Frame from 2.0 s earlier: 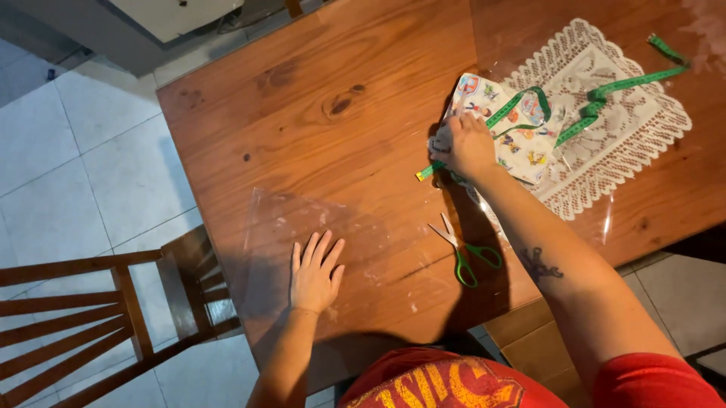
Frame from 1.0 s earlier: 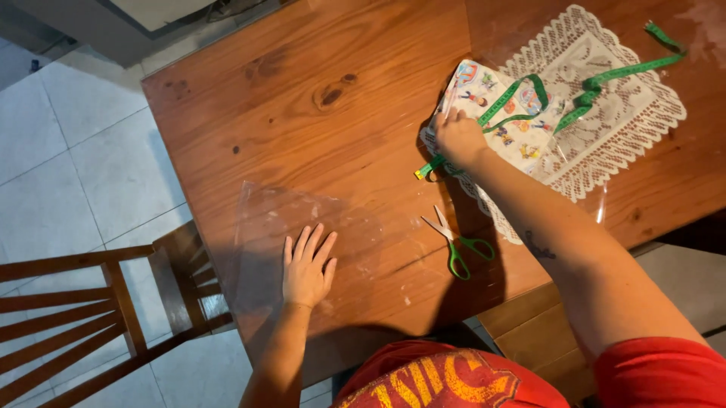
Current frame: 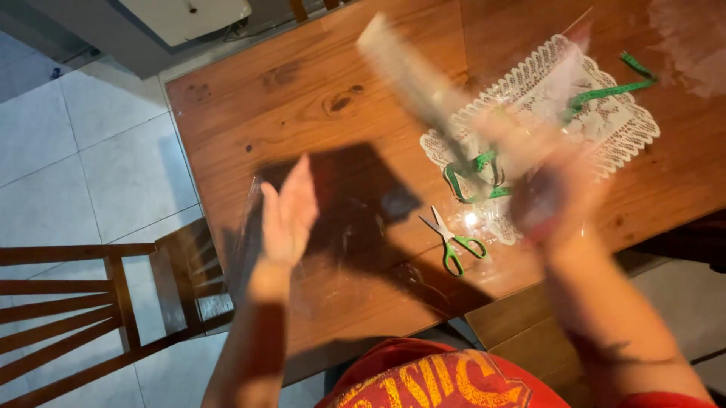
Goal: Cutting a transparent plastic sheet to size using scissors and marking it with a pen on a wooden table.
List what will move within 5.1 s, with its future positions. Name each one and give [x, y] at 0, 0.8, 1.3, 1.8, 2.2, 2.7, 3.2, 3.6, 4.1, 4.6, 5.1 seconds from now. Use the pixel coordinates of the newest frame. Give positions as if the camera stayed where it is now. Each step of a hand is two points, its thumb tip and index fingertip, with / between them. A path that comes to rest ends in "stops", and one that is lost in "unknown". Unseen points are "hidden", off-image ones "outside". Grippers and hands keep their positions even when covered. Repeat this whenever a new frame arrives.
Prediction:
cartoon-print notebook: [454, 113] [349, 283] [351, 249] [346, 193] [353, 154] stops
transparent plastic sheet: [329, 258] [329, 258] [329, 258] [329, 258] [329, 258] [323, 256] [305, 250] [308, 259] [309, 257] [306, 274] [313, 271]
pen with red ends: hidden [420, 257] [420, 241] [437, 210] [451, 242] [443, 206] stops
left hand: [267, 191]/[310, 164] [308, 256]/[308, 246] [319, 218]/[318, 201] [301, 175]/[303, 176] [309, 143]/[309, 138] [279, 191]/[276, 176] [258, 191]/[249, 186] [233, 268]/[233, 260] [232, 279]/[236, 270] [225, 308]/[226, 311] [238, 290]/[243, 292]
right hand: [504, 184]/[526, 195] [398, 268]/[414, 263] [400, 243]/[414, 243] [423, 198]/[434, 201] [432, 238]/[439, 239] [434, 224]/[431, 218] [356, 222]/[357, 205] [302, 312]/[294, 277] [287, 330]/[291, 287] [332, 329]/[320, 310] [333, 276]/[336, 277]

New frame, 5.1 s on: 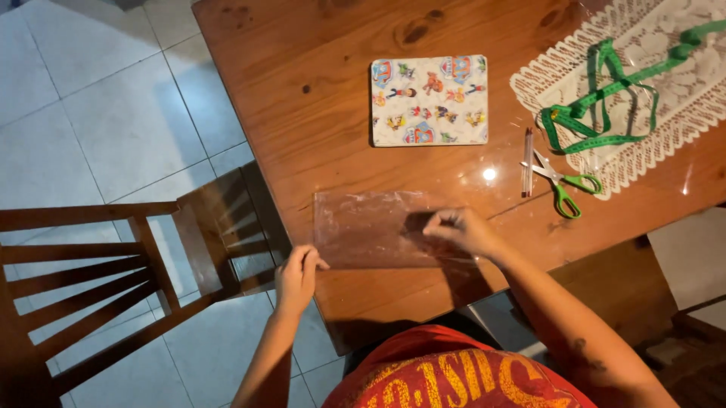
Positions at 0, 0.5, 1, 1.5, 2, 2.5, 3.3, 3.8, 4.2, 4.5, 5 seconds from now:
transparent plastic sheet: [389, 230] [381, 222] [379, 221] [380, 221] [379, 219] [385, 220] [400, 220] [392, 224] [390, 224] stops
pen with red ends: [528, 163] [528, 163] [528, 163] [528, 163] [528, 163] [528, 163] [528, 163] [528, 163] [527, 157] [512, 161] [557, 236]
left hand: [315, 251]/[318, 254] [316, 220]/[313, 224] [317, 217]/[311, 225] [317, 215]/[311, 226] [317, 210]/[311, 204] [321, 212]/[320, 195] [385, 217]/[383, 203] [462, 243]/[463, 217] [477, 250]/[474, 216] [481, 261]/[481, 222] [483, 274]/[485, 232]
right hand: [425, 236]/[426, 236] [417, 202]/[419, 202] [417, 199]/[420, 201] [417, 199]/[421, 199] [418, 201]/[423, 200] [424, 196]/[435, 199] [452, 208]/[471, 209] [471, 221]/[485, 219] [519, 182]/[538, 179] [528, 181]/[537, 181] [543, 230]/[536, 234]

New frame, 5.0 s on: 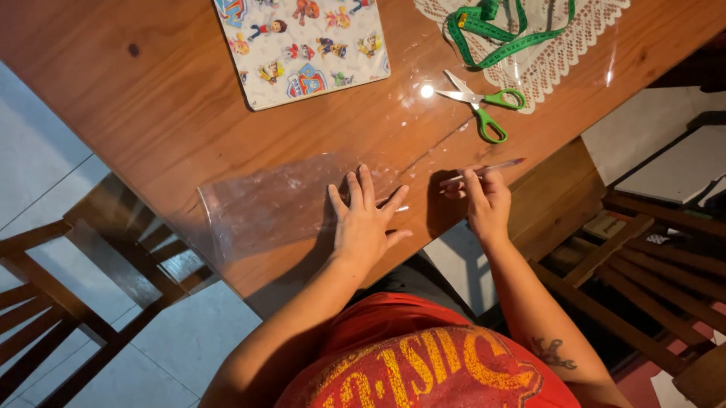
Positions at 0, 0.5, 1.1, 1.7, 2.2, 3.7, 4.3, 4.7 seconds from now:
pen with red ends: [482, 171] [449, 211] [438, 205] [427, 200] [424, 205] [417, 182] [406, 179] [404, 175]
left hand: [411, 233]/[406, 186] [403, 221]/[399, 189] [392, 214]/[398, 180] [387, 216]/[395, 180] [385, 215]/[395, 180] [382, 219]/[384, 187] [382, 223]/[377, 203] [382, 223]/[372, 205]
right hand: [466, 171]/[460, 175] [423, 226]/[441, 197] [409, 238]/[414, 226] [412, 193]/[411, 189] [407, 195]/[405, 192] [395, 177]/[395, 176] [386, 174]/[383, 170] [381, 173]/[378, 169]

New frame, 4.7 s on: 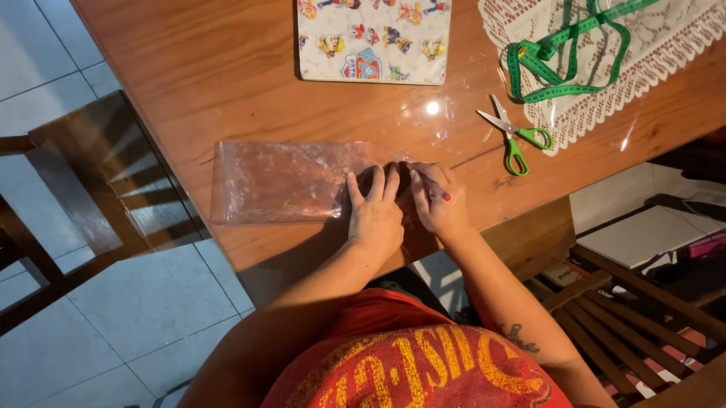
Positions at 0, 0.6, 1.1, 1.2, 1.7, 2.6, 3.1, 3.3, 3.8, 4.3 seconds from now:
pen with red ends: [430, 182] [418, 174] [425, 179] [424, 177] [409, 169] [412, 172] [401, 169] [407, 172] [398, 170] [427, 160]
left hand: [397, 223]/[391, 204] [398, 224]/[388, 204] [399, 223]/[388, 200] [399, 223]/[389, 200] [399, 220]/[391, 192] [400, 221]/[392, 189] [400, 220]/[400, 176] [399, 219]/[399, 176] [400, 220]/[398, 176] [400, 221]/[392, 200]
right hand: [414, 175]/[412, 170] [405, 168]/[402, 162] [407, 170]/[404, 164] [406, 169]/[402, 163] [393, 161]/[390, 156] [391, 163]/[389, 157] [386, 164]/[384, 157] [387, 165]/[386, 157] [380, 164]/[380, 155] [403, 151]/[401, 145]

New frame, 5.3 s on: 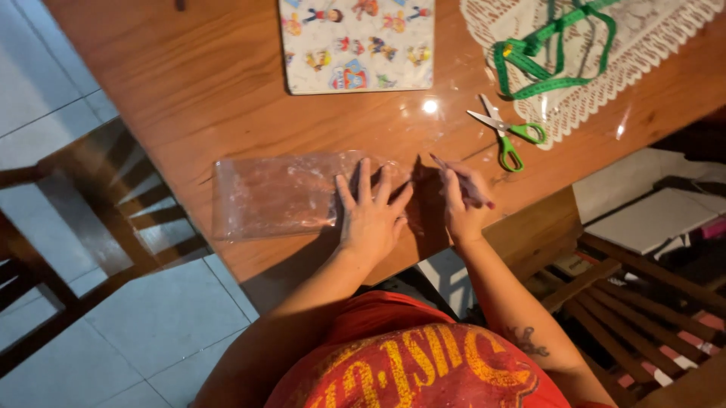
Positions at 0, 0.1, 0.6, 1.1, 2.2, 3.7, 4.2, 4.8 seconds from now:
transparent plastic sheet: [309, 195] [308, 196] [310, 193] [311, 191] [312, 198] [333, 191] [320, 192] [331, 240]
pen with red ends: [463, 181] [471, 197] [447, 208] [439, 228] [472, 162] stops
left hand: [404, 221]/[410, 187] [405, 221]/[413, 185] [400, 221]/[412, 200] [398, 227]/[413, 212] [367, 193]/[372, 173] [284, 162]/[277, 138] [238, 184]/[226, 174] [248, 341]/[262, 310]
right hand: [447, 172]/[447, 170] [458, 186]/[459, 184] [431, 198]/[429, 193] [430, 211]/[426, 209] [461, 167]/[472, 178] [398, 180]/[406, 164] [401, 187]/[411, 167] [479, 222]/[467, 209]

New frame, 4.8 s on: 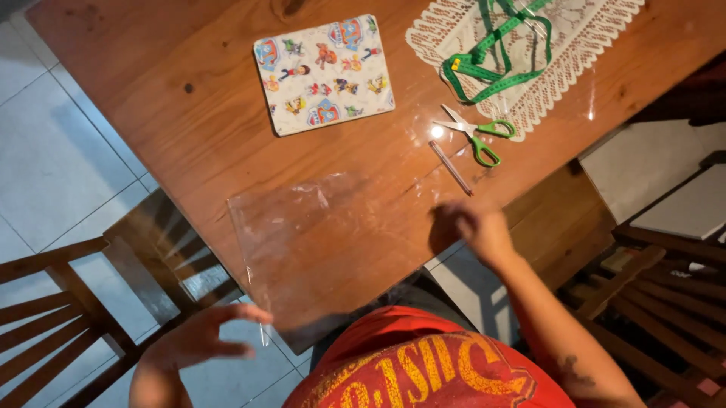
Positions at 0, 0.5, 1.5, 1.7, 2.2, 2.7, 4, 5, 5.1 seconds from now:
transparent plastic sheet: [323, 249] [322, 246] [335, 261] [326, 274] outside hidden hidden hidden hidden
green-handled scissors: [472, 130] [478, 126] [434, 225] [422, 224] outside outside outside outside outside
left hand: [256, 343]/[270, 318] [397, 273]/[403, 241] [338, 212]/[332, 202] [316, 235]/[321, 225] outside unknown
right hand: [466, 218]/[451, 208] [488, 151]/[499, 130] [401, 240]/[427, 215] [390, 248]/[411, 224] [694, 332]/[608, 299] outside outside outside outside

